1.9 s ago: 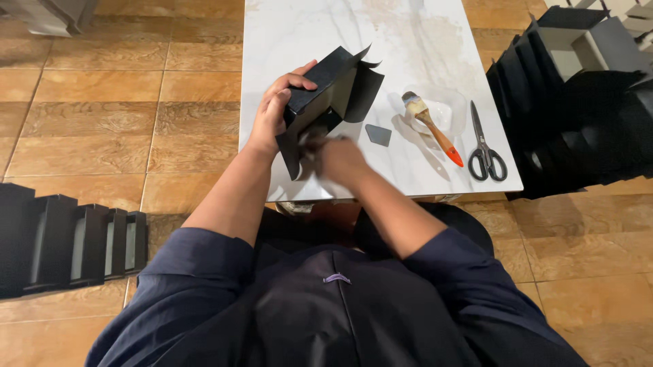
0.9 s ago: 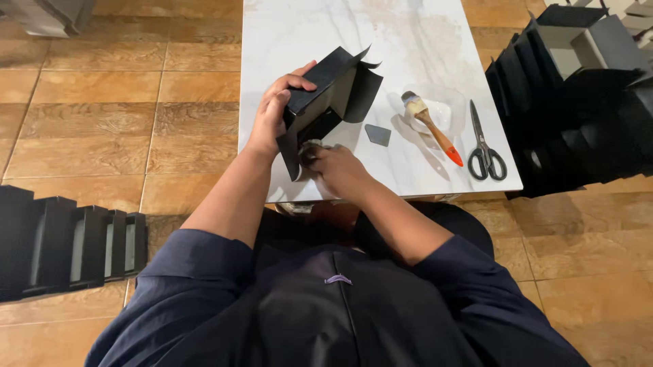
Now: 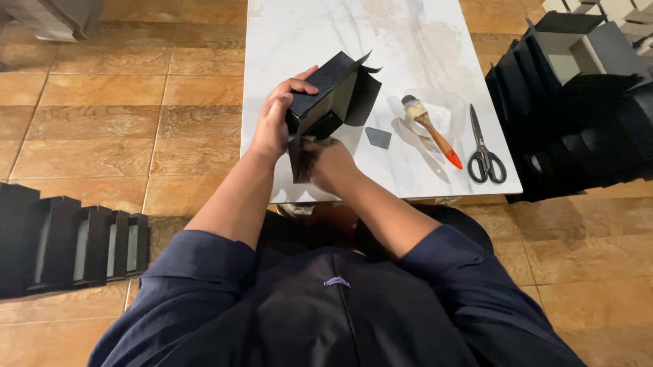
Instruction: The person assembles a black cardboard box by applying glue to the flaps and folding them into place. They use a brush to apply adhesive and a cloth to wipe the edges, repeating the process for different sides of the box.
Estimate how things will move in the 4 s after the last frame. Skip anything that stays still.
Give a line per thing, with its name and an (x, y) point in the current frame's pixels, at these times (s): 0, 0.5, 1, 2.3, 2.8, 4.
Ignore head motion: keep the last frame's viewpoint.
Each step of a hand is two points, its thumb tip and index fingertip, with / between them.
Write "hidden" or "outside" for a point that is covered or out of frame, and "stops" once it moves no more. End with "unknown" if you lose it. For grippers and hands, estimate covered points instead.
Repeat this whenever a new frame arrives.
stained wiping cloth: (309, 151) (309, 149) (332, 127) (343, 129) (336, 139) (312, 156)
right hand: (310, 161)/(300, 161) (315, 169)/(317, 167) (330, 132)/(329, 131) (340, 144)/(338, 139) (336, 157)/(342, 158) (318, 174)/(312, 173)

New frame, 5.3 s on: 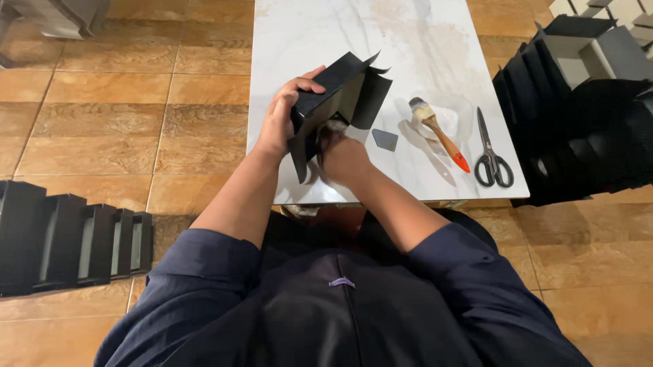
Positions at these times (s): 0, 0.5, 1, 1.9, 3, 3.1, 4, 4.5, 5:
stained wiping cloth: (332, 131) (334, 130) (334, 129) (338, 142) (319, 156) (319, 156) (345, 128) stops
right hand: (323, 153)/(327, 145) (317, 141)/(326, 128) (318, 138)/(332, 132) (337, 154)/(335, 148) (318, 176)/(319, 175) (309, 178)/(312, 170) (345, 139)/(340, 122) (353, 146)/(347, 129) (348, 139)/(349, 129)

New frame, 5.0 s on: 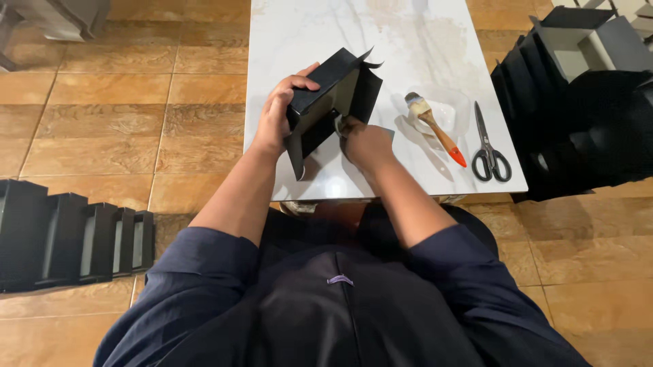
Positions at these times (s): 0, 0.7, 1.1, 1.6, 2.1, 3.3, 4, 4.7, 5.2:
stained wiping cloth: (343, 127) (316, 145) (338, 122) (338, 126) (406, 146) (424, 152) stops
right hand: (345, 137)/(345, 127) (327, 169)/(328, 164) (337, 133)/(334, 121) (340, 137)/(340, 138) (372, 164)/(396, 162) (334, 130)/(340, 129) (331, 129)/(339, 127) (331, 123)/(334, 122) (323, 137)/(325, 136)

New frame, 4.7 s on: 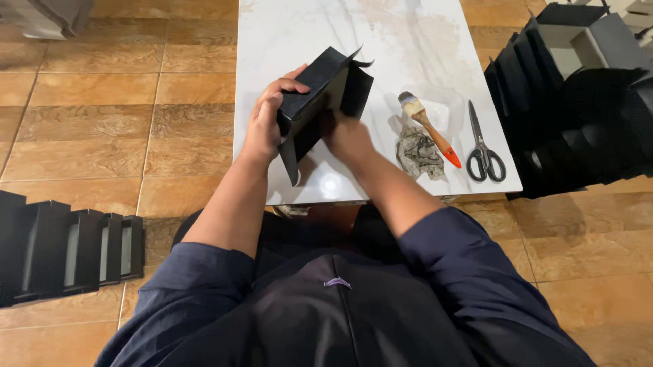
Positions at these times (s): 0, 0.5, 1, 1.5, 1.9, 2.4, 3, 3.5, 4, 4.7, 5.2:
left hand: (281, 96)/(305, 94) (279, 96)/(304, 95) (280, 96)/(305, 96) (281, 97)/(305, 98) (279, 94)/(303, 95) (280, 94)/(303, 97) (280, 96)/(305, 96) (278, 97)/(306, 94) (274, 92)/(302, 90) (288, 89)/(313, 90) (264, 109)/(291, 107)
right hand: (324, 123)/(327, 123) (315, 139)/(318, 137) (335, 128)/(339, 124) (337, 134)/(343, 125) (336, 131)/(342, 124) (344, 137)/(348, 131) (311, 173)/(315, 174) (318, 152)/(321, 151) (322, 144)/(316, 143) (320, 141)/(320, 144) (311, 160)/(302, 153)

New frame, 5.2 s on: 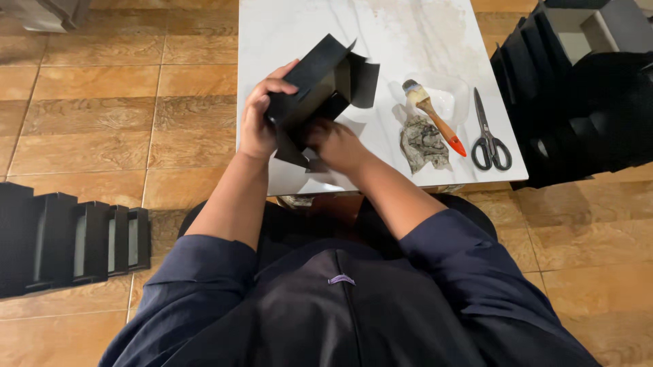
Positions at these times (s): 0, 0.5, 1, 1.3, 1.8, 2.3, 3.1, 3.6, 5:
black cardboard box: (316, 96) (302, 105) (300, 108) (299, 108) (300, 108) (300, 107) (305, 102) (317, 92) (327, 84)
left hand: (266, 98)/(294, 95) (250, 121)/(276, 113) (247, 125)/(272, 118) (246, 125)/(271, 117) (249, 124)/(274, 116) (248, 123)/(272, 116) (254, 119)/(281, 109) (269, 102)/(298, 97) (285, 79)/(312, 76)
right hand: (314, 151)/(305, 143) (327, 120)/(319, 125) (312, 147)/(310, 153) (310, 135)/(321, 122) (303, 144)/(307, 144) (306, 144)/(311, 149) (313, 129)/(313, 130) (332, 118)/(338, 124) (322, 131)/(325, 131)

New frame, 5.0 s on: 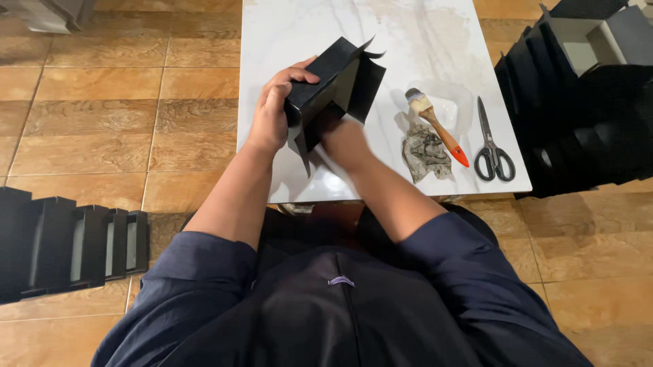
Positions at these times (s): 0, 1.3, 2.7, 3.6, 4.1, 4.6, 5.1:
right hand: (324, 137)/(327, 137) (341, 136)/(347, 134) (331, 135)/(329, 137) (314, 171)/(317, 159) (336, 137)/(336, 113) (327, 138)/(334, 142) (313, 163)/(322, 161)

